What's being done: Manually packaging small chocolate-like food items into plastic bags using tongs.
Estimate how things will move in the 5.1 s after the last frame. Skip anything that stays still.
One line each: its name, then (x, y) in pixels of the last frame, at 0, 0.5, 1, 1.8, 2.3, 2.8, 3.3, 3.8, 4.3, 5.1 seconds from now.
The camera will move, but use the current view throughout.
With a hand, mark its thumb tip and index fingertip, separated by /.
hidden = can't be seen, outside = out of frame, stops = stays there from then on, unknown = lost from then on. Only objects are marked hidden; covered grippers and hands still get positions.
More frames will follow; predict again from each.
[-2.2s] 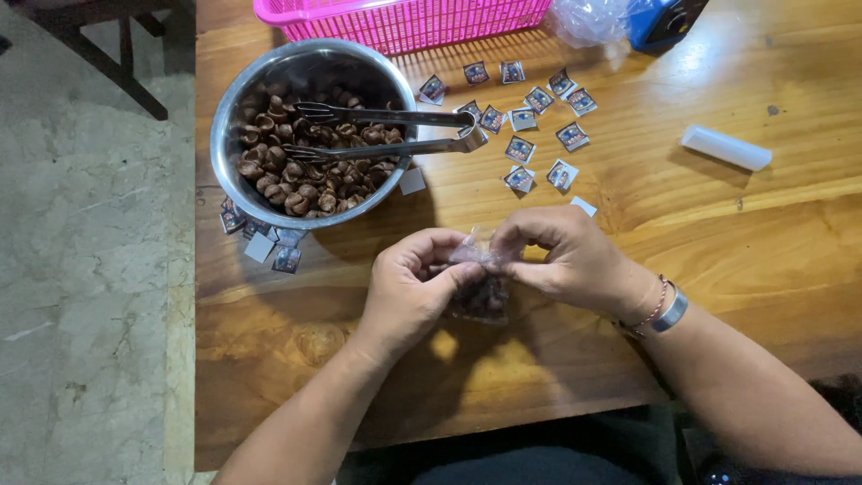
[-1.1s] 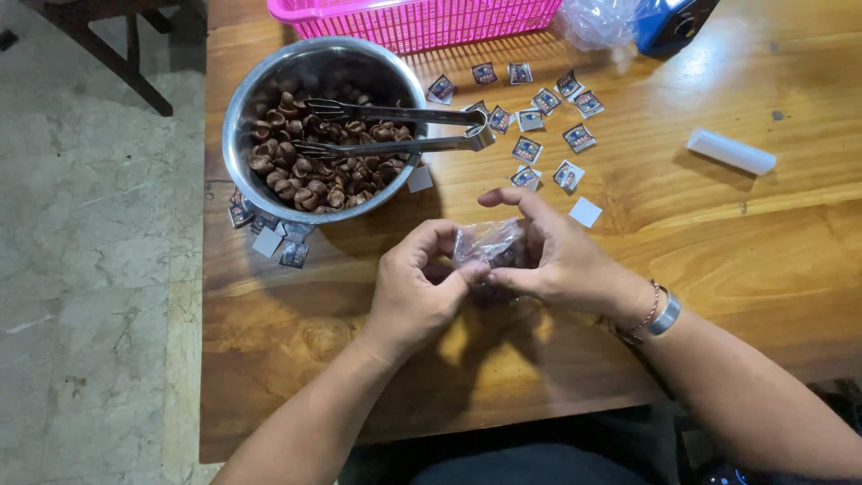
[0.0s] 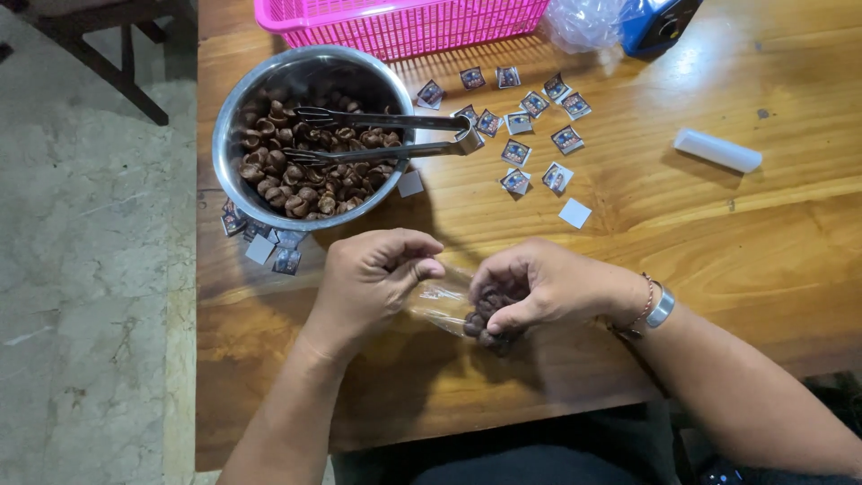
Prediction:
clear bag filled with chocolate pieces: (482, 315) (498, 307) (499, 307) (482, 329) (496, 302) (489, 287) (491, 300) (494, 307) stops
left hand: (443, 257)/(440, 251) (442, 281)/(442, 229) (433, 285)/(431, 217) (445, 248)/(440, 248) (463, 273)/(433, 203) (476, 270)/(431, 199) (480, 283)/(439, 195) (479, 272)/(466, 213) (474, 281)/(457, 208) (482, 288)/(462, 208)
right hand: (483, 337)/(469, 317) (501, 322)/(487, 301) (501, 321)/(483, 297) (480, 321)/(465, 320) (494, 260)/(481, 272) (498, 249)/(487, 259) (495, 249)/(492, 256) (506, 224)/(494, 225) (493, 272)/(482, 220) (501, 238)/(491, 217)

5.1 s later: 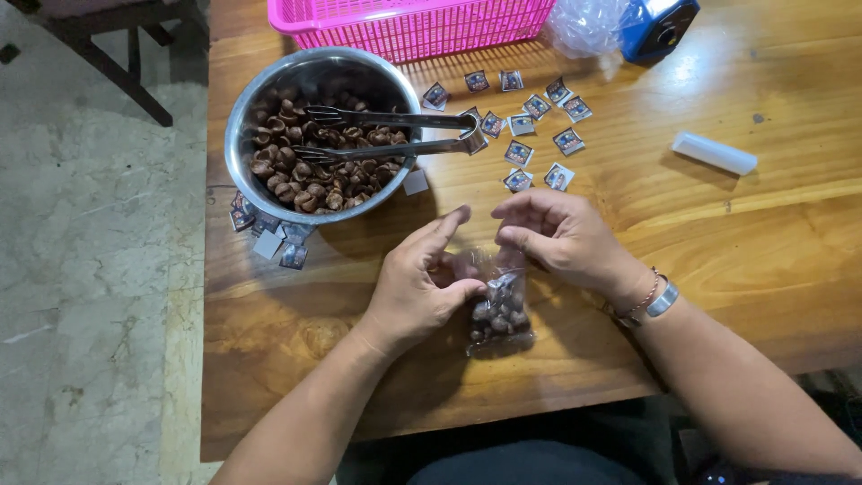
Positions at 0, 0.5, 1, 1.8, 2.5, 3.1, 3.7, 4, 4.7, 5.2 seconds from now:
clear bag filled with chocolate pieces: (497, 307) (493, 305) (489, 300) (487, 304) (486, 305) (485, 303) (482, 298) (480, 294) (484, 300) (481, 290)
left hand: (483, 283)/(464, 204) (456, 248)/(441, 198) (449, 242)/(439, 187) (446, 224)/(437, 207) (439, 221)/(431, 216) (448, 246)/(460, 221) (449, 254)/(436, 194) (452, 252)/(433, 191) (457, 257)/(451, 194) (467, 258)/(427, 192)
right hand: (502, 234)/(492, 214) (498, 222)/(489, 212) (481, 242)/(471, 249) (475, 261)/(471, 271) (466, 273)/(460, 276) (465, 265)/(459, 268) (472, 259)/(457, 243) (488, 239)/(484, 244) (493, 258)/(485, 232) (495, 254)/(493, 225)

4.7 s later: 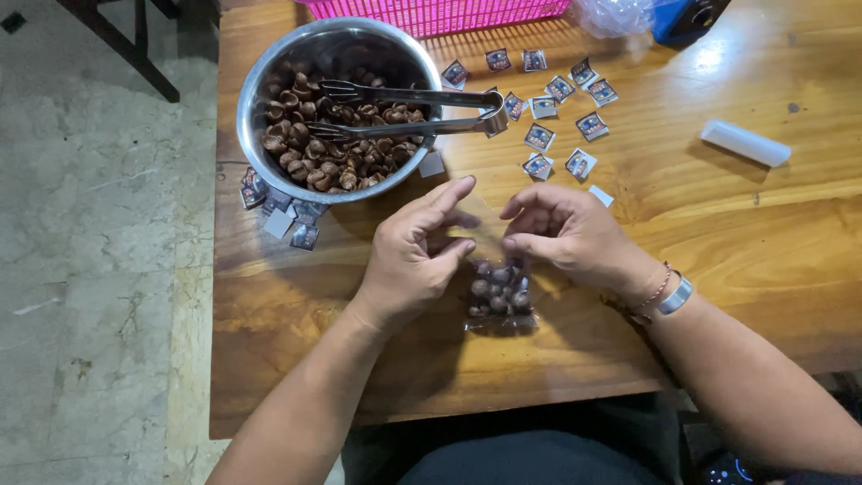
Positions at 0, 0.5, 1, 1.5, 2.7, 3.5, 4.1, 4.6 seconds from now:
clear bag filled with chocolate pieces: (498, 287) (495, 277) (490, 281) (491, 283) (489, 288) (488, 273) stops
left hand: (472, 242)/(469, 177) (483, 243)/(443, 174) (479, 229)/(471, 214) (473, 229)/(462, 228) (480, 239)/(492, 242) (469, 229)/(479, 239) (468, 231)/(477, 222) (477, 244)/(486, 236)
right hand: (508, 245)/(501, 218) (511, 241)/(510, 211) (508, 246)/(507, 219) (510, 249)/(504, 222) (517, 226)/(513, 236) (511, 238)/(512, 232) (516, 236)/(508, 228) (515, 234)/(507, 239)

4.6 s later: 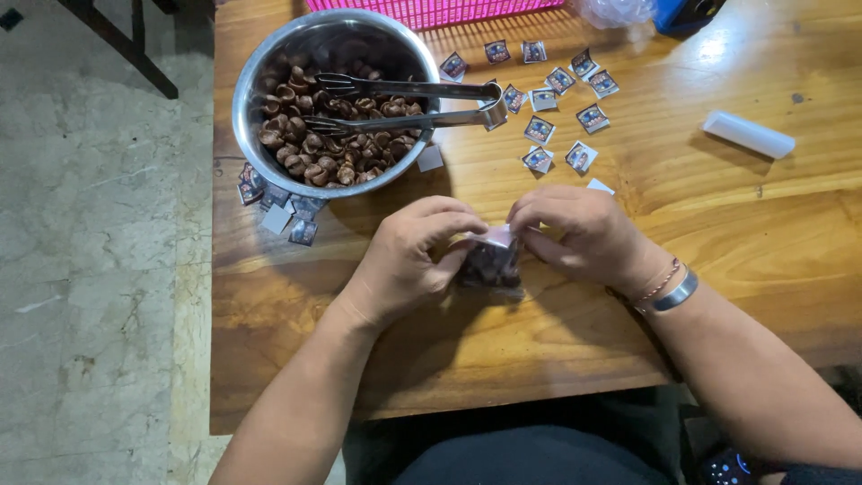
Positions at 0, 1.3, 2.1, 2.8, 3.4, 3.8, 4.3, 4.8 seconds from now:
clear bag filled with chocolate pieces: (490, 265) (504, 256) (502, 256) (503, 256) (490, 254) (488, 252) (486, 249) (493, 245)
small printed sticker label: (580, 156) (580, 157) (583, 155) (548, 198) (506, 251) (504, 246) (502, 240) (500, 235)
left hand: (476, 239)/(485, 231) (497, 279)/(504, 248) (496, 278)/(503, 247) (497, 276)/(500, 245) (501, 275)/(503, 246) (503, 276)/(506, 242) (501, 276)/(510, 246) (491, 273)/(499, 250)
right hand: (514, 229)/(506, 234) (592, 157)/(581, 149) (593, 150)/(589, 151) (608, 130)/(591, 112) (513, 260)/(507, 258) (506, 258)/(499, 268) (498, 257)/(500, 262) (499, 273)/(502, 275)

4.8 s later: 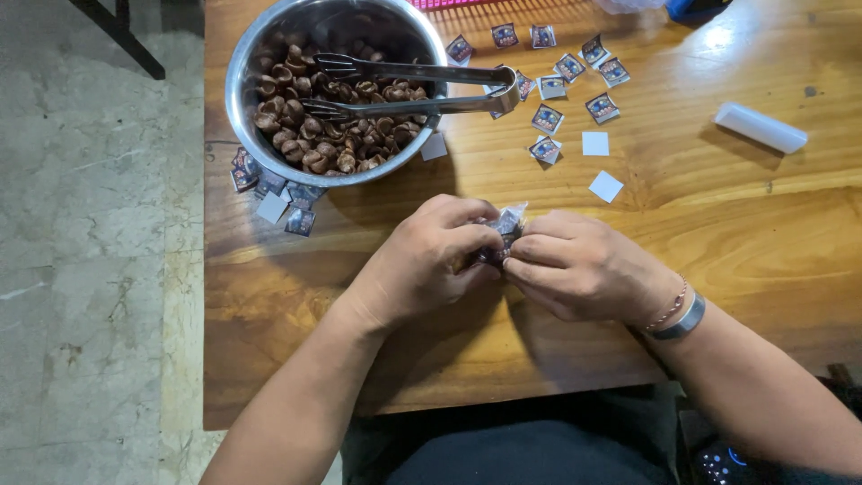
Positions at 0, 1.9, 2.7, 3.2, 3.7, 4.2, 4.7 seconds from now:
clear bag filled with chocolate pieces: (498, 238) outside outside outside outside outside hidden
small printed sticker label: (506, 228) outside outside outside outside hidden hidden
empty clear plastic bag: hidden hidden hidden hidden hidden outside (638, 177)
left hand: (495, 267)/(504, 244) (498, 270)/(507, 263) (492, 259)/(497, 254) (498, 269)/(505, 271) (487, 276)/(507, 266) (487, 276)/(500, 273) (505, 273)/(488, 163)
right hand: (505, 267)/(508, 270) outside outside outside outside outside (678, 211)/(676, 191)

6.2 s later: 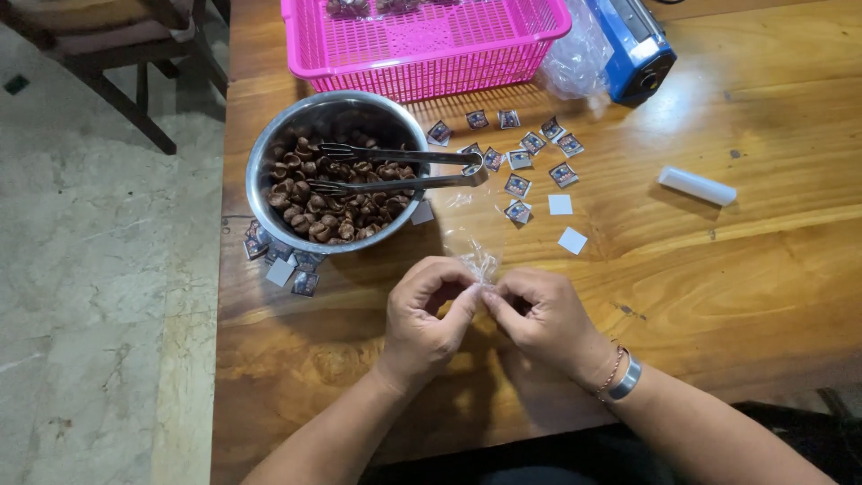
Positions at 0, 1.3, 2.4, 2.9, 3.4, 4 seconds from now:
empty clear plastic bag: (470, 245) (485, 276) (472, 260) stops
left hand: (481, 286)/(475, 281) (484, 323)/(471, 297) (456, 295)/(471, 276) (461, 296)/(472, 272) (459, 286)/(465, 275) (448, 304)/(459, 276)
right hand: (488, 293)/(496, 308) (489, 329)/(516, 318) (489, 281)/(508, 265) (487, 282)/(500, 278) (490, 285)/(492, 278) (498, 275)/(499, 271)

